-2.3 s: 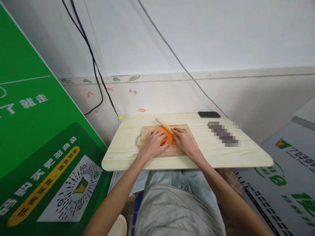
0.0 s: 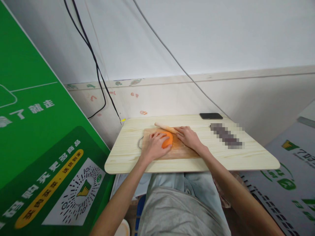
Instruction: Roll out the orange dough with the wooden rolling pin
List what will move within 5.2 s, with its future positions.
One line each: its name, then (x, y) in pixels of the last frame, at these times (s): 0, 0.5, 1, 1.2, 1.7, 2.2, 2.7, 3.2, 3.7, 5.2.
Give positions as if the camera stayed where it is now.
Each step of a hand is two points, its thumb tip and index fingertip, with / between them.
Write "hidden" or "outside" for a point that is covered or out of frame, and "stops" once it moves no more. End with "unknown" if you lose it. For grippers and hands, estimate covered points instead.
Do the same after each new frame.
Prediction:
left hand: (170, 144)/(170, 139) (170, 144)/(170, 139) (170, 144)/(170, 139) (170, 145)/(170, 139) (170, 145)/(170, 139) (169, 145)/(170, 140) (169, 145)/(170, 140) (169, 144)/(170, 140) (170, 145)/(170, 139) (164, 137)/(164, 141)
right hand: (178, 133)/(173, 128) (176, 130)/(170, 128) (178, 131)/(170, 129) (178, 132)/(170, 130) (177, 132)/(172, 133) (178, 134)/(174, 134) (175, 136)/(174, 137) (177, 135)/(175, 135) (178, 133)/(174, 135) (177, 132)/(171, 131)

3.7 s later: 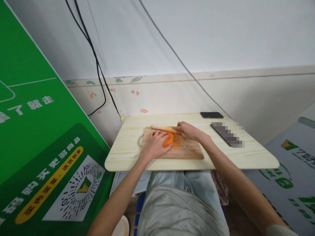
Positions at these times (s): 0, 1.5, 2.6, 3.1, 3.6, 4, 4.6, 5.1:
left hand: (171, 143)/(171, 137) (165, 136)/(164, 139) (173, 145)/(171, 137) (172, 143)/(172, 138) stops
right hand: (179, 132)/(175, 134) (178, 130)/(172, 129) (177, 130)/(173, 125) (176, 130)/(173, 126) (176, 129)/(171, 127) (176, 128)/(169, 126) (177, 130)/(171, 128) (176, 133)/(175, 135)

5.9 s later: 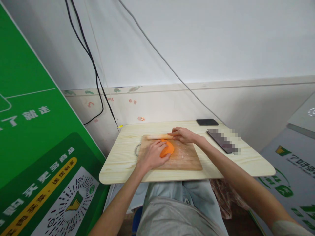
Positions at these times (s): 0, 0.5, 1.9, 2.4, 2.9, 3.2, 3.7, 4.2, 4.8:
wooden rolling pin: (162, 137) (164, 134) (163, 136) (164, 137) (165, 137) (164, 137) (165, 140) (165, 139) (163, 146)
left hand: (168, 153)/(169, 147) (168, 154)/(170, 148) (166, 153)/(171, 148) (166, 153)/(172, 148) (166, 154)/(172, 148) (167, 153)/(172, 148) (155, 136)/(158, 131) (157, 133)/(160, 128) (156, 142)/(156, 137)
right hand: (173, 138)/(167, 136) (172, 136)/(169, 132) (172, 139)/(168, 136) (173, 140)/(168, 137) (174, 139)/(168, 137) (174, 140)/(168, 137) (178, 143)/(166, 139) (174, 134)/(173, 125) (172, 145)/(173, 137)

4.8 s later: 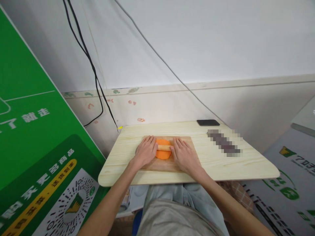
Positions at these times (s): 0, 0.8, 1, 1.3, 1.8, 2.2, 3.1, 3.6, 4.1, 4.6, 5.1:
wooden rolling pin: (163, 147) (162, 157) (163, 151) (163, 142) (162, 138) (162, 138) (163, 146) (161, 149) (161, 148) (162, 145) (161, 148)
left hand: (156, 144)/(156, 139) (154, 160)/(154, 148) (156, 150)/(152, 139) (157, 135)/(153, 128) (157, 128)/(154, 123) (157, 131)/(156, 127) (153, 143)/(155, 141) (148, 143)/(151, 135) (153, 136)/(152, 131) (153, 133)/(151, 129) (152, 136)/(150, 130)
right hand: (172, 147)/(173, 139) (176, 161)/(170, 150) (171, 150)/(170, 141) (168, 134)/(169, 128) (167, 129)/(168, 125) (168, 131)/(169, 126) (172, 141)/(173, 143) (173, 142)/(170, 144) (170, 137)/(170, 131) (169, 131)/(168, 129) (168, 137)/(168, 131)

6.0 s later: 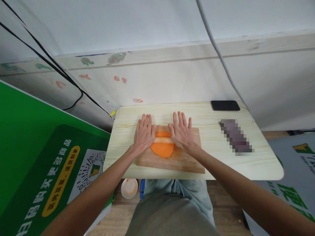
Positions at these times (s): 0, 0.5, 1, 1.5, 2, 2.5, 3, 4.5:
wooden rolling pin: (162, 140) (162, 152) (161, 150) (162, 139) (162, 133) (163, 131) (162, 140) (161, 133)
left hand: (155, 126)/(151, 115) (153, 150)/(149, 134) (154, 144)/(149, 129) (156, 124)/(152, 113) (156, 115)/(151, 106) (157, 115)/(153, 106) (157, 131)/(152, 118) (159, 126)/(153, 114)
right hand: (170, 125)/(174, 112) (171, 147)/(174, 130) (170, 141)/(172, 125) (168, 121)/(171, 109) (169, 112)/(172, 102) (168, 112)/(172, 101) (167, 131)/(171, 116) (167, 127)/(174, 114)

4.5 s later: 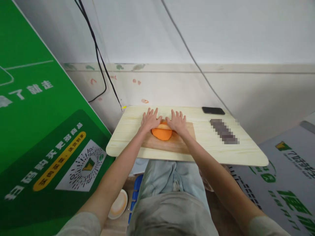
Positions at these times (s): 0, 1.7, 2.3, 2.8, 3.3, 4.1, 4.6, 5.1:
wooden rolling pin: (162, 127) (162, 129) (158, 136) (157, 136) (158, 137) (162, 129) (163, 139) (163, 132)
right hand: (168, 119)/(173, 112) (164, 119)/(168, 119) (169, 130)/(167, 123) (168, 130)/(167, 124) (168, 127)/(167, 124) (170, 121)/(171, 121) (170, 134)/(171, 128) (169, 124)/(171, 119)

